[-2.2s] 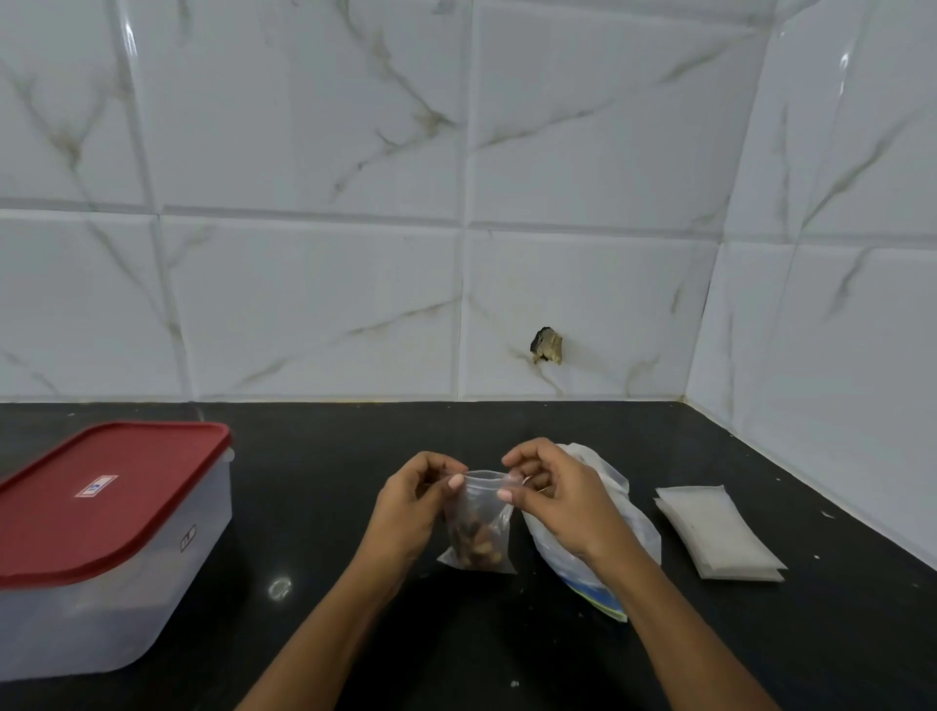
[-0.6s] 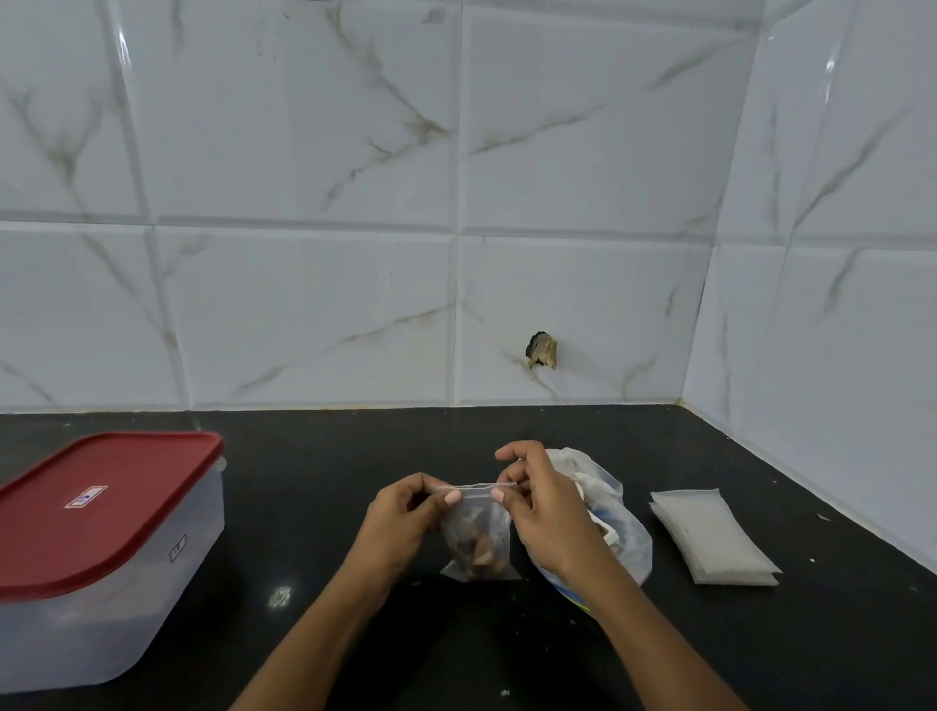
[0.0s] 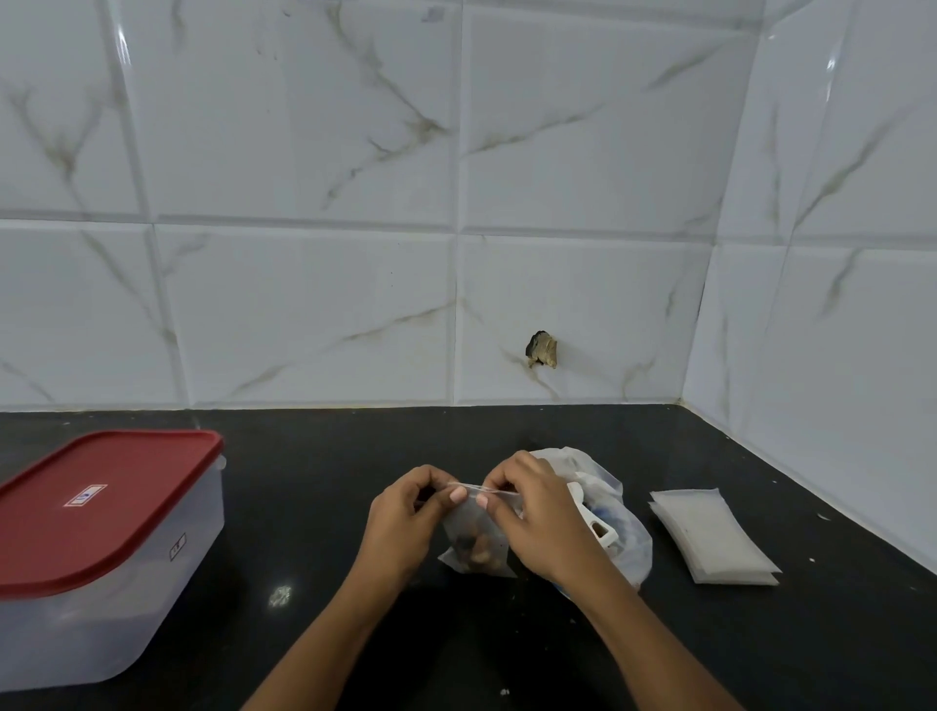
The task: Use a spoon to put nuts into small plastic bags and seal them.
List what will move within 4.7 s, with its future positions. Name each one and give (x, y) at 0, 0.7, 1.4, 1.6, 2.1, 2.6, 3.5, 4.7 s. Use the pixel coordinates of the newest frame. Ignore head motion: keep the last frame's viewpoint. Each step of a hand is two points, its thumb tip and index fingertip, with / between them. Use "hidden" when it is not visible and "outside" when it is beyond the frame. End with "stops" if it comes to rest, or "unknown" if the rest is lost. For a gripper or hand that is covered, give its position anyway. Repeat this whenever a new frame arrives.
small clear zip bag: (477, 532) (478, 528) (470, 530) (474, 530) (474, 534) (480, 538) (489, 515) (488, 494)
left hand: (459, 486)/(463, 496) (454, 485)/(448, 494) (461, 487)/(462, 492) (469, 487)/(473, 493) (472, 496)/(468, 502) (458, 491)/(461, 503) (489, 543)/(482, 521) (482, 539)/(477, 522)
right hand: (477, 483)/(482, 492) (490, 491)/(499, 485) (482, 493)/(487, 481) (475, 493)/(479, 492) (479, 489)/(480, 493) (493, 490)/(494, 496) (515, 476)/(508, 486) (502, 455)/(507, 447)

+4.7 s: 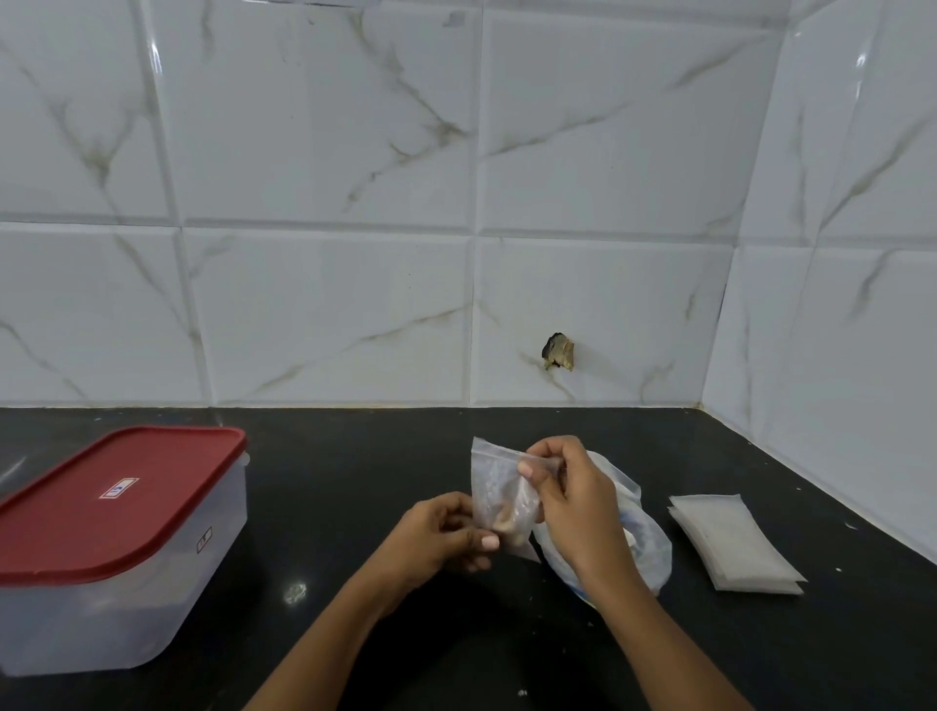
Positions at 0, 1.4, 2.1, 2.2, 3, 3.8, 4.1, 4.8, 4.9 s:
small clear zip bag: (505, 495) (347, 505) (339, 515) stops
small clear zip bag: hidden hidden hidden hidden (726, 534) (694, 453) (612, 453) (517, 490) (519, 503)
left hand: (499, 540)/(494, 523) (313, 512)/(312, 509) (439, 468)/(408, 420) (482, 469)/(451, 422) (689, 517)/(665, 491) (742, 477)/(654, 399) (638, 467)/(600, 389) (537, 507)/(528, 446) (541, 517)/(530, 456)
right hand: (519, 456)/(525, 449) (345, 508)/(365, 484) (462, 465)/(465, 427) (500, 462)/(500, 427) (731, 518)/(744, 517) (708, 451)/(707, 423) (605, 459)/(601, 450) (592, 515)/(600, 499) (604, 509)/(598, 488)

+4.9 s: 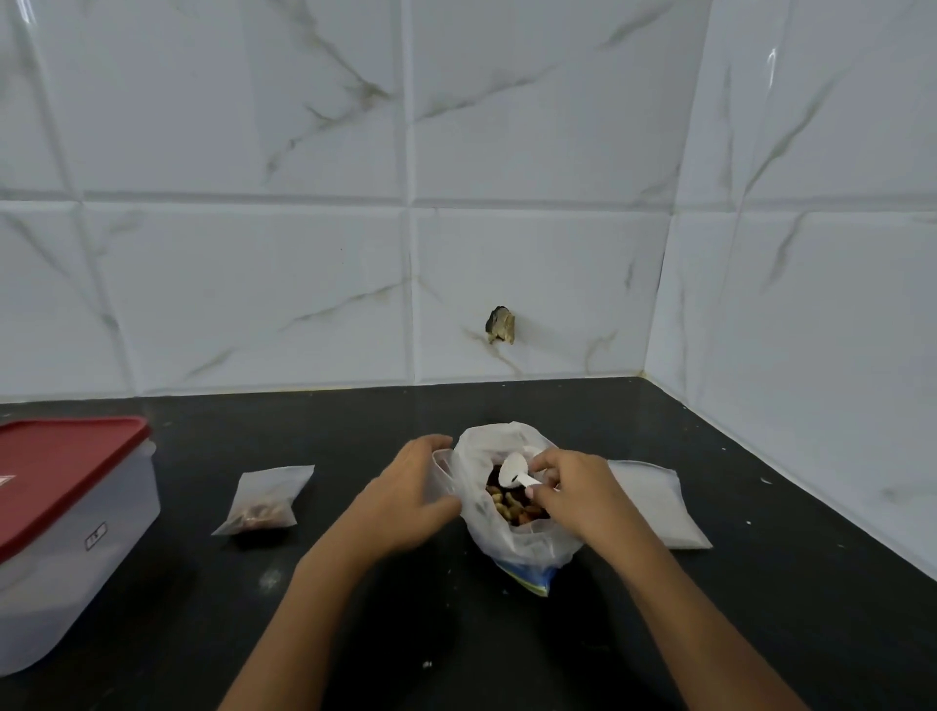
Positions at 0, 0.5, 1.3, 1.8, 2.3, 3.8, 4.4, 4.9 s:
small clear zip bag: (441, 478) (443, 514) (453, 513) (444, 516) (452, 477) (431, 509) (452, 527) (457, 525)
white plastic spoon: (523, 476) (519, 488) (525, 497) (549, 481) (542, 446) (536, 465) (518, 493) (522, 487)
left hand: (462, 491)/(454, 431) (480, 489)/(474, 459) (480, 468)/(482, 458) (484, 470)/(460, 442) (499, 483)/(474, 415) (475, 467)/(441, 429) (489, 471)/(472, 464) (494, 467)/(473, 459)
right hand: (527, 479)/(524, 459) (540, 489)/(517, 485) (532, 486)/(515, 500) (553, 476)/(542, 481) (561, 448)/(539, 451) (559, 457)/(535, 450) (540, 492)/(512, 506) (531, 484)/(515, 497)

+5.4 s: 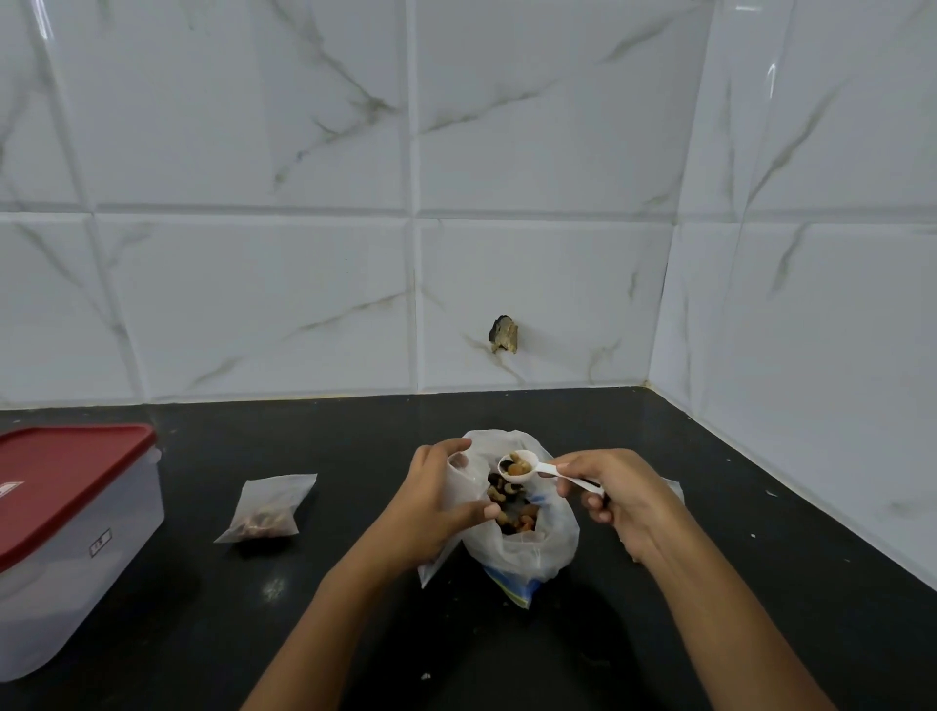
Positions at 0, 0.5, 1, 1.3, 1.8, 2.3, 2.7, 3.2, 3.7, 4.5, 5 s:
small clear zip bag: (455, 506) (453, 509) (445, 508) (440, 532) (447, 530) (458, 529) (444, 525) (456, 504) (452, 513) (444, 482) (402, 487)
white plastic spoon: (543, 468) (476, 459) (515, 433) (524, 488) (509, 493) (518, 494) (536, 481) (524, 445) (469, 460) (542, 464) (492, 504)
left hand: (498, 498)/(471, 430) (492, 487)/(456, 423) (488, 484)/(448, 420) (480, 485)/(438, 438) (476, 474)/(458, 457) (483, 471)/(466, 456) (486, 475)/(453, 433) (498, 504)/(465, 432) (489, 490)/(446, 423) (480, 482)/(434, 401) (440, 474)/(378, 402)
right hand: (563, 470)/(542, 471) (518, 461)/(476, 457) (542, 441)/(518, 427) (538, 481)/(518, 470) (521, 481)/(499, 475) (532, 491)/(515, 500) (552, 479)/(540, 499) (546, 445)/(522, 443) (515, 469)/(474, 463) (560, 467)/(545, 450) (446, 460)/(446, 431)

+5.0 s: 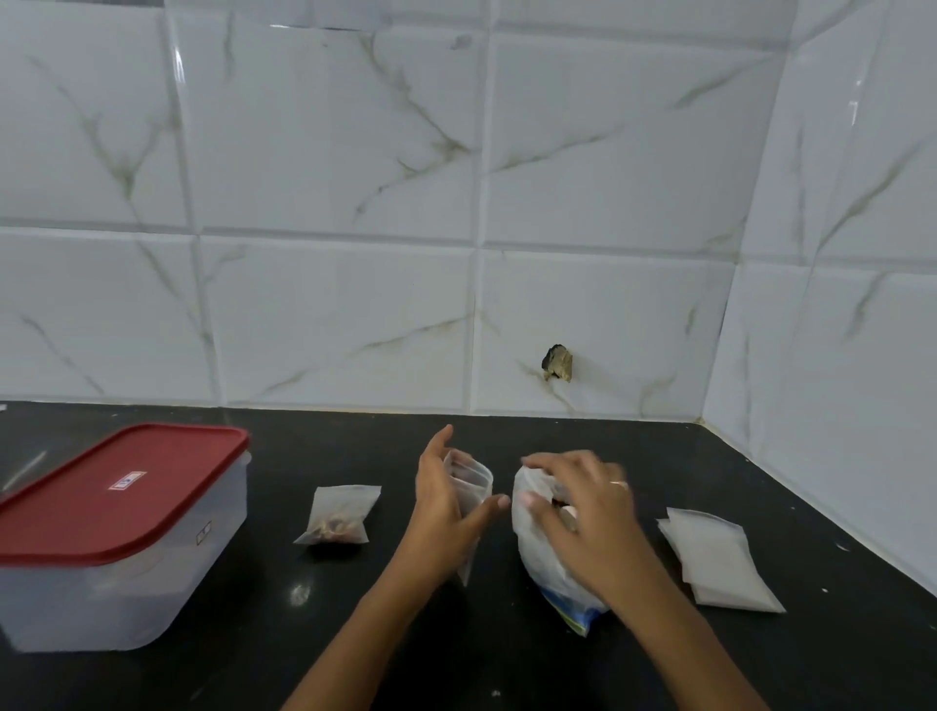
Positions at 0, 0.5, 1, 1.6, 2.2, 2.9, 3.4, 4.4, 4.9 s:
small clear zip bag: (470, 506) (426, 528) (419, 515) (415, 541) (414, 543) (405, 540) (415, 546) (366, 539) (337, 533)
left hand: (507, 497)/(449, 423) (418, 508)/(417, 474) (400, 476)/(409, 484) (408, 498)/(415, 497) (408, 503)/(413, 507) (388, 488)/(406, 495) (412, 497)/(419, 504) (350, 487)/(361, 488) (312, 489)/(312, 499)
right hand: (521, 484)/(516, 456) (449, 484)/(434, 491) (445, 481)/(439, 473) (428, 495)/(423, 498) (426, 504)/(430, 501) (405, 511)/(420, 499) (420, 505)/(420, 506) (402, 494)/(391, 498) (373, 502)/(365, 494)

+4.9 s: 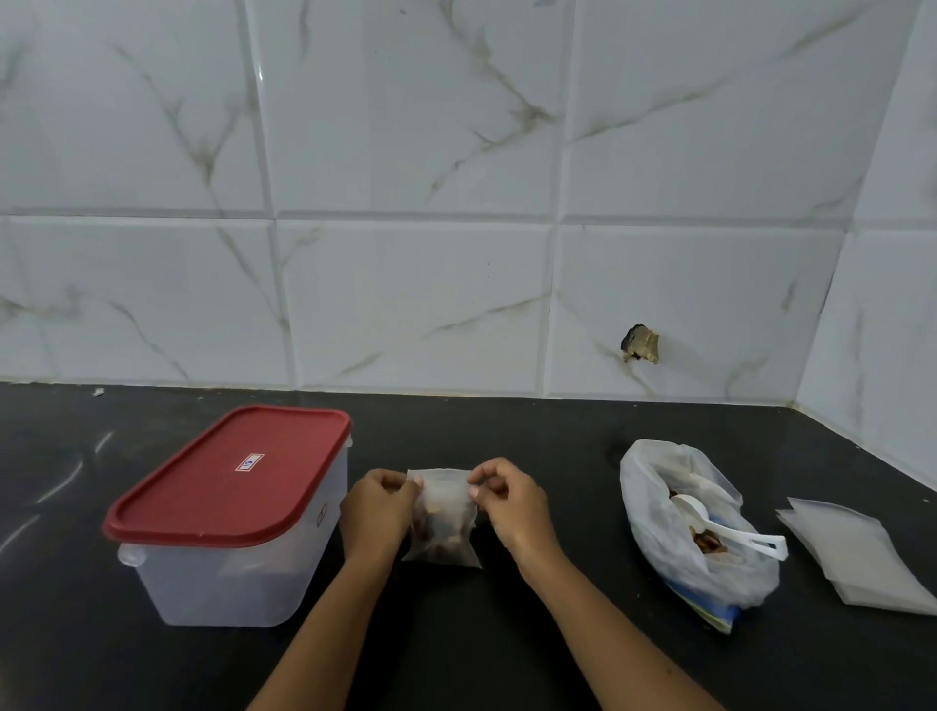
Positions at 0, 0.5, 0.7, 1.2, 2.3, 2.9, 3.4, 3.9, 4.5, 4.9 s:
small clear zip bag: hidden hidden hidden hidden (854, 480) (669, 466) (633, 507) (651, 564) (668, 561) (670, 553)
white plastic spoon: (723, 529) (723, 529) (723, 529) (723, 529) (723, 529) (723, 529) (724, 507) (718, 528) (717, 528) (723, 524)
left hand: (413, 473)/(413, 483) (403, 477)/(406, 490) (398, 467)/(392, 465) (665, 441)/(672, 419) (916, 501)/(801, 428) (685, 491)/(661, 414) (662, 522)/(643, 468) (674, 522)/(661, 513) (685, 511)/(681, 513) (701, 506)/(667, 500)
right hand: (474, 487)/(467, 479) (478, 488)/(455, 482) (486, 477)/(464, 473) (734, 445)/(706, 432) (894, 477)/(874, 442) (681, 447)/(661, 474) (732, 503)/(715, 499) (738, 511)/(703, 522) (725, 502)/(716, 533) (730, 522)/(713, 538)

